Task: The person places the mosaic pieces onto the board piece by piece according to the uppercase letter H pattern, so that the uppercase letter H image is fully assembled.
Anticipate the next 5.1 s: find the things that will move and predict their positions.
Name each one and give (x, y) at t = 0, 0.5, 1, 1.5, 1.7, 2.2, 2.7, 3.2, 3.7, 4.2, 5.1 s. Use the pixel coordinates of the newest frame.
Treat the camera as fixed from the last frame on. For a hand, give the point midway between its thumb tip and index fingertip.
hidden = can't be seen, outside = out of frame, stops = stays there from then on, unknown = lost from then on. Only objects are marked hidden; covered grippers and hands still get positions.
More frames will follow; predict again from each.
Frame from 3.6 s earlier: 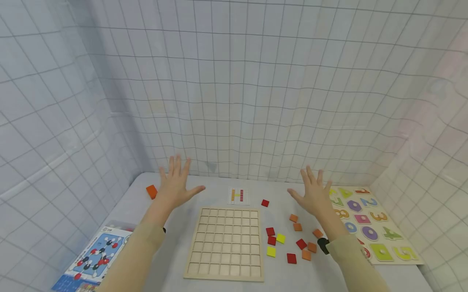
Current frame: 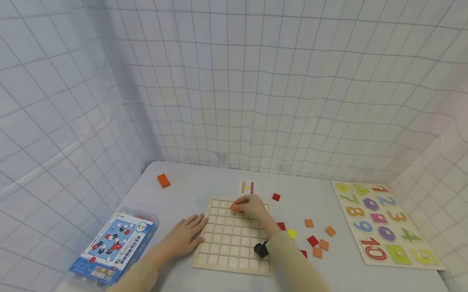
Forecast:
orange square mosaic tile: (234, 207) (223, 209) stops
orange square mosaic tile: (309, 222) (309, 222) (309, 222) (309, 222) (309, 222) (309, 222) (309, 222) (309, 223) (310, 223) (286, 215) (225, 216)
right hand: (227, 206) (216, 208) (215, 209) (235, 205) (255, 205) (295, 209) (300, 216) (300, 222) (302, 224) (280, 215) (220, 215)

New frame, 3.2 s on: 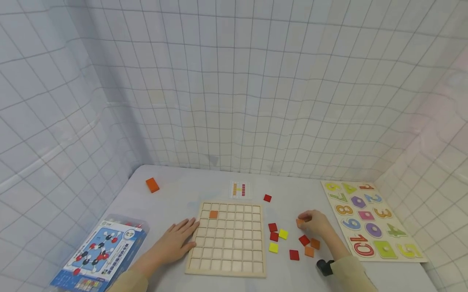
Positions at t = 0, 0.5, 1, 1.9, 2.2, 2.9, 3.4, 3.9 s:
orange square mosaic tile: (301, 223) (302, 223) (278, 216) (218, 219) (212, 222) stops
right hand: (292, 222) (294, 224) (272, 216) (212, 218) (207, 220) (207, 221) (213, 218) (276, 215)

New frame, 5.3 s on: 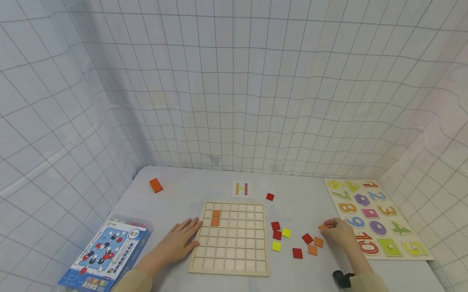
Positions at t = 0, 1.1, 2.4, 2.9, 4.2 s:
orange square mosaic tile: (323, 228) (269, 217) (213, 231) stops
right hand: (316, 228) (262, 217) (207, 229) (222, 226) (311, 234)

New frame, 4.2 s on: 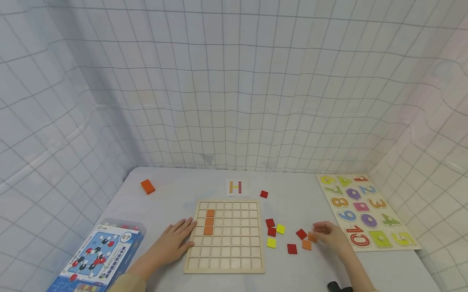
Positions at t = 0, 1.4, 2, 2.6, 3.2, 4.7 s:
orange square mosaic tile: (312, 237) (272, 232) (215, 238) (207, 240) stops
right hand: (304, 229) (266, 231) (209, 236) (199, 237) (205, 237) (299, 241)

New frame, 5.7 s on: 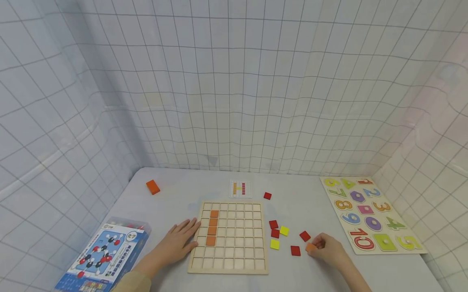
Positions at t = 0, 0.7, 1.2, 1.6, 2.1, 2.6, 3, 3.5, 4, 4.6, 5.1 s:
orange square mosaic tile: (311, 248) (269, 241) (224, 246) (210, 250) stops
right hand: (302, 248) (262, 240) (217, 244) (204, 247) (202, 249) (207, 248) (243, 231) (276, 225) (276, 228) (277, 231) (273, 227)

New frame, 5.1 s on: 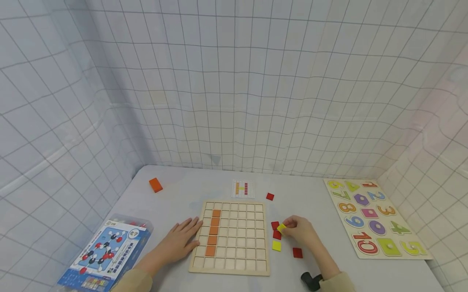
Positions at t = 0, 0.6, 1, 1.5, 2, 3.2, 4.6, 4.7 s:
yellow square mosaic tile: (282, 228) (240, 226) (224, 231) stops
yellow square mosaic tile: (276, 245) (276, 245) (276, 245) (276, 245) hidden (277, 245) (241, 227) (237, 227)
right hand: (275, 228) (233, 224) (218, 228) (217, 229) (231, 226) (269, 245) (234, 226) (230, 225)

